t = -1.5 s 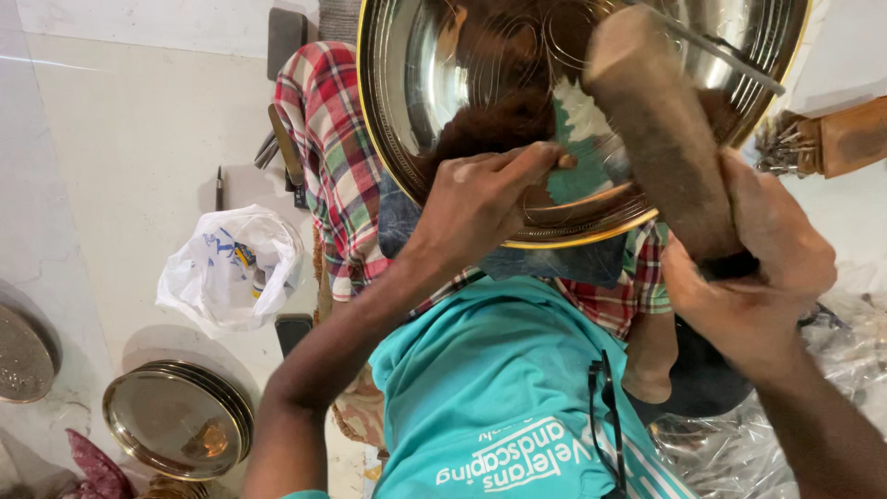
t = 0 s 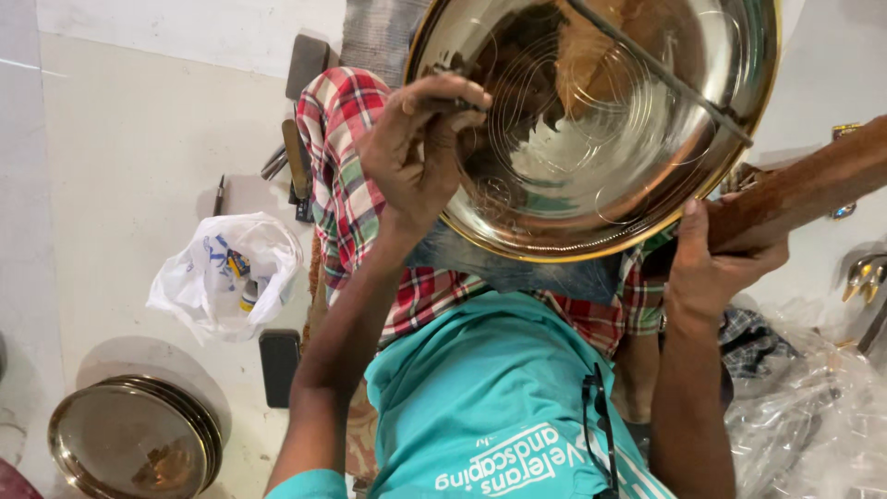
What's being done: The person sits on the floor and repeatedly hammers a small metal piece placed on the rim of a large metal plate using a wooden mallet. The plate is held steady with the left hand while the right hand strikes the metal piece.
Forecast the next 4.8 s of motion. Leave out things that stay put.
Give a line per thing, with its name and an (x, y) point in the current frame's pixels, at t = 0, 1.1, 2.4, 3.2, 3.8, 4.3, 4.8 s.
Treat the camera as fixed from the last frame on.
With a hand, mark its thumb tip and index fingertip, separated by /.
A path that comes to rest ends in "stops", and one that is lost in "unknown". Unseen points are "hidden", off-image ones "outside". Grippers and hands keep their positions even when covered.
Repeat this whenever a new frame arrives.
wooden mallet: (783, 198) (585, 172) (631, 308) (609, 197) (631, 241) (655, 309) (626, 270)
small metal punch: (450, 103) (499, 203) (560, 235) (530, 198) (560, 179) (571, 225) (567, 217)
large gold-rimmed metal plate: (593, 104) (583, 111) (585, 119) (590, 110) (588, 111) (578, 113) (573, 113)
left hand: (458, 95)/(457, 80) (483, 234)/(497, 191) (538, 231)/(582, 228) (503, 239)/(521, 197) (538, 199)/(558, 167) (549, 225)/(589, 222) (542, 217)/(558, 206)
right hand: (694, 201)/(777, 200) (638, 244)/(627, 149) (603, 340)/(645, 312) (660, 261)/(642, 176) (607, 291)/(654, 238) (609, 328)/(649, 301) (611, 318)/(649, 276)

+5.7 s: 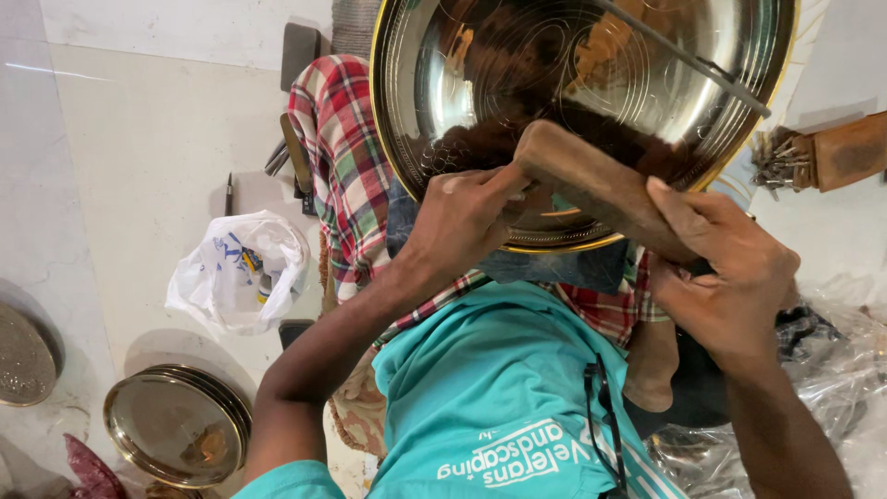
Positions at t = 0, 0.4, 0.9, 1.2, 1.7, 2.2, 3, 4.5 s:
wooden mallet: (621, 198) (617, 196) (591, 172) (564, 172) (556, 167) (623, 197) (623, 281) (651, 181)
small metal punch: hidden hidden (494, 193) (496, 191) (518, 191) (540, 191) (563, 213) (525, 186)
left hand: (502, 209)/(533, 171) (499, 218)/(516, 186) (487, 199)/(493, 172) (482, 222)/(488, 175) (485, 223)/(497, 183) (497, 224)/(532, 186) (521, 218)/(566, 207) (489, 222)/(518, 177)
right hand: (658, 260)/(672, 186) (668, 253)/(644, 171) (622, 245)/(628, 159) (626, 236)/(596, 150) (639, 218)/(573, 143) (665, 266)/(686, 189) (614, 333)/(651, 284) (661, 242)/(680, 176)

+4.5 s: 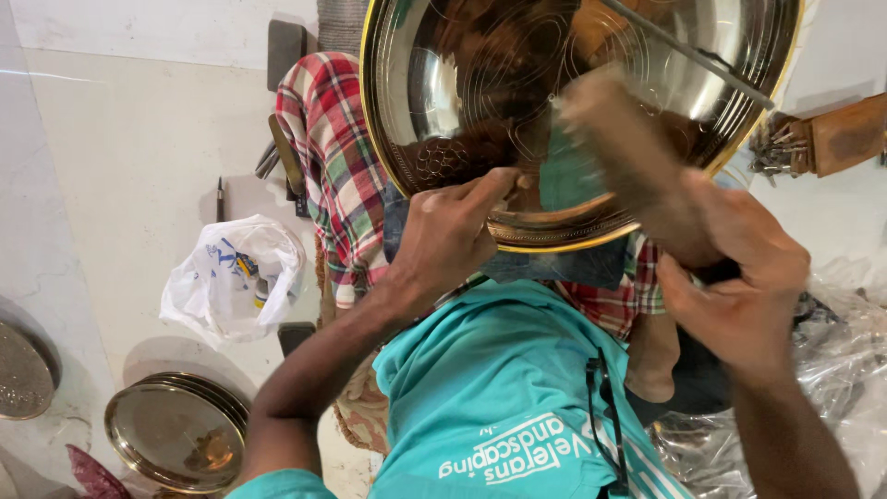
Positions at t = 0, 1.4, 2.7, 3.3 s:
wooden mallet: (649, 173) (569, 155) (651, 147) (614, 182)
small metal punch: (521, 182) (496, 189) (516, 191) (545, 186)
left hand: (486, 219)/(514, 173) (487, 204)/(496, 169) (499, 228)/(516, 180) (508, 216)/(534, 181)
right hand: (660, 234)/(679, 168) (632, 225)/(602, 124) (688, 234)/(702, 138) (668, 257)/(682, 178)

